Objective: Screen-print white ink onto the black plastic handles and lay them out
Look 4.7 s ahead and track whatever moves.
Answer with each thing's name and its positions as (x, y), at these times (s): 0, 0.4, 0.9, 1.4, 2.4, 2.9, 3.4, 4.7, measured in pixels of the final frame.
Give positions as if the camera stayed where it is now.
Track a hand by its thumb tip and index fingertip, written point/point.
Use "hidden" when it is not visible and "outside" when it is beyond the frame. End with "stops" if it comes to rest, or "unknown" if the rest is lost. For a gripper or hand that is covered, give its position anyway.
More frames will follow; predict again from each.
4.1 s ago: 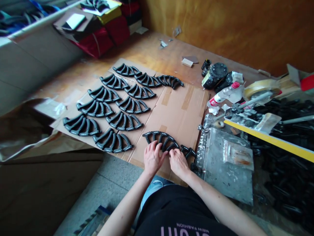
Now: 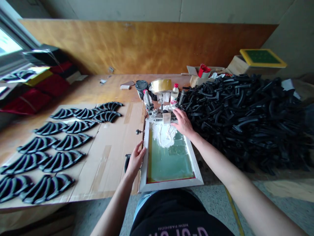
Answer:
screen printing frame with yellow edge: (169, 153) (169, 151) (170, 152) (173, 125) (166, 123) (171, 121) (170, 153) (172, 145)
small wooden squeegee: (167, 119) (167, 137) (168, 136) (166, 108) stops
curved black plastic handle: hidden hidden hidden (170, 138) hidden hidden (119, 166) hidden
curved black plastic handle: hidden hidden hidden hidden (194, 132) (167, 139) hidden hidden
left hand: (146, 148)/(143, 142) (147, 149)/(145, 145) (147, 148)/(144, 144) (129, 120)/(138, 119) unknown
right hand: (173, 122)/(173, 112) (169, 138)/(168, 139) (166, 139)/(164, 137) (184, 124)/(184, 122) (192, 136)/(190, 134) (167, 144)/(164, 140) (181, 122)/(181, 113) (185, 113)/(184, 108)

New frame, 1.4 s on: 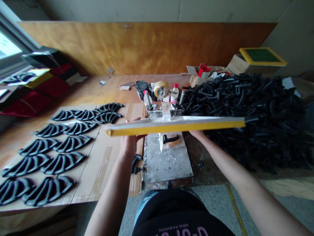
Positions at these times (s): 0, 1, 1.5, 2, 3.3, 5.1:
screen printing frame with yellow edge: (174, 125) (167, 123) (172, 121) (171, 153) (173, 145) (163, 123)
curved black plastic handle: (171, 138) hidden hidden (121, 167) hidden hidden
curved black plastic handle: hidden (195, 132) (168, 139) hidden hidden hidden
right hand: (184, 124)/(185, 122) (193, 136)/(191, 134) (168, 144)/(165, 140) (182, 122)/(182, 113) (185, 113)/(185, 108) (171, 142)/(167, 140)

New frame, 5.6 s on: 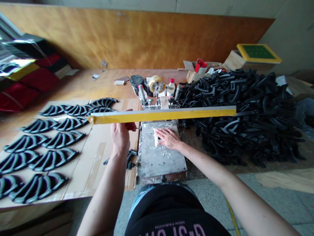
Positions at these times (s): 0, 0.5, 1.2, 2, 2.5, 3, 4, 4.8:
screen printing frame with yellow edge: (164, 115) (166, 143) (165, 146) (167, 137) (179, 112) stops
small wooden squeegee: (164, 103) (164, 103) (163, 135) (161, 103) stops
fan-shaped bunch of black handles: (130, 159) (130, 159) (130, 159) (130, 159) (130, 159) (109, 162) (99, 156) (98, 153)
curved black plastic handle: (161, 138) hidden hidden hidden (157, 136) (98, 177) hidden hidden
left hand: (120, 114)/(132, 116) (129, 135)/(137, 136) (142, 148)/(140, 143) (125, 130)/(134, 128) (146, 141)/(152, 143) (100, 173)/(106, 179) (110, 159)/(109, 154) (119, 157)/(114, 153)
right hand: (157, 143)/(155, 133) (185, 114)/(185, 109) (165, 138)/(165, 139) (181, 105)/(180, 101) (161, 142)/(161, 141) (123, 169)/(126, 165) (118, 164)/(120, 157) (123, 164)/(122, 161)

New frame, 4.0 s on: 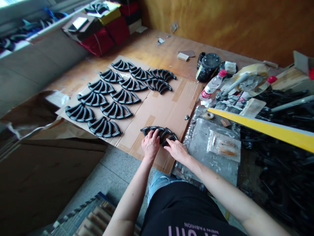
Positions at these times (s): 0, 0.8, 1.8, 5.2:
fan-shaped bunch of black handles: (160, 134) (159, 131) (160, 110) (162, 102)
left hand: (158, 137)/(158, 131) (166, 140)/(161, 132) (165, 123)/(162, 115) unknown
right hand: (165, 147)/(166, 139) (168, 149)/(166, 144) (167, 154)/(167, 146) (286, 184)/(281, 177)

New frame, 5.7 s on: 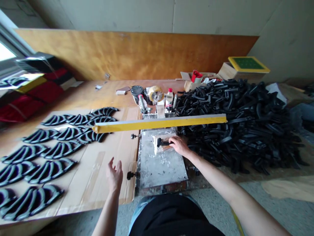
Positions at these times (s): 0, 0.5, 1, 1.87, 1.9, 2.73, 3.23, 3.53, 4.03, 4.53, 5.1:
screen printing frame with yellow edge: (161, 123) (165, 125) (164, 155) (164, 155) (164, 155) (165, 122) (156, 125) (156, 125) (162, 123) (162, 152) (162, 154)
small wooden squeegee: (161, 111) (161, 111) (161, 111) (162, 139) (162, 139) (160, 112) (160, 112) (160, 112) (160, 112) (160, 112) (159, 135)
curved black plastic handle: (163, 142) (161, 141) hidden hidden hidden (163, 142) (128, 158) (122, 165) stops
curved black plastic handle: hidden hidden hidden hidden hidden hidden hidden (185, 142) (160, 141) hidden hidden
left hand: (120, 160)/(113, 158) (118, 128)/(125, 126) (132, 145)/(137, 145) (142, 155)/(140, 151) (142, 155)/(140, 151) (126, 124)/(131, 122) (132, 158)/(134, 168) unknown
right hand: (171, 145)/(168, 144) (161, 147)/(156, 141) (186, 126)/(183, 123) (166, 143)/(163, 145) (165, 142)/(163, 144) (174, 136)/(173, 132) (179, 148)/(176, 147) (188, 144)/(186, 142) (164, 147)/(159, 143) (177, 130)/(179, 130) (162, 138)/(161, 139)

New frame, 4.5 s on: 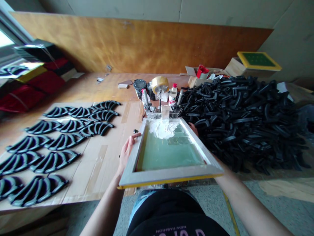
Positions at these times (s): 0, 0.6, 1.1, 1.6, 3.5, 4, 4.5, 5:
screen printing frame with yellow edge: (168, 149) (166, 151) (166, 152) (169, 131) (167, 153) (166, 151) (167, 151) (174, 123)
small wooden squeegee: (165, 113) (164, 132) (165, 138) (164, 112) (164, 112) (165, 138) (167, 133) (164, 108)
left hand: (133, 136)/(140, 136) (145, 149)/(142, 144) (145, 148)/(142, 144) (130, 125)/(137, 122) (135, 143)/(142, 142) (145, 151)/(143, 146) (145, 150)/(142, 145) (130, 123)/(137, 120)
right hand: (181, 127)/(182, 127) (166, 134)/(165, 135) (165, 141)/(163, 140) (184, 120)/(183, 116) (185, 124)/(184, 121) (168, 138)/(166, 139) (166, 136)/(162, 134) unknown

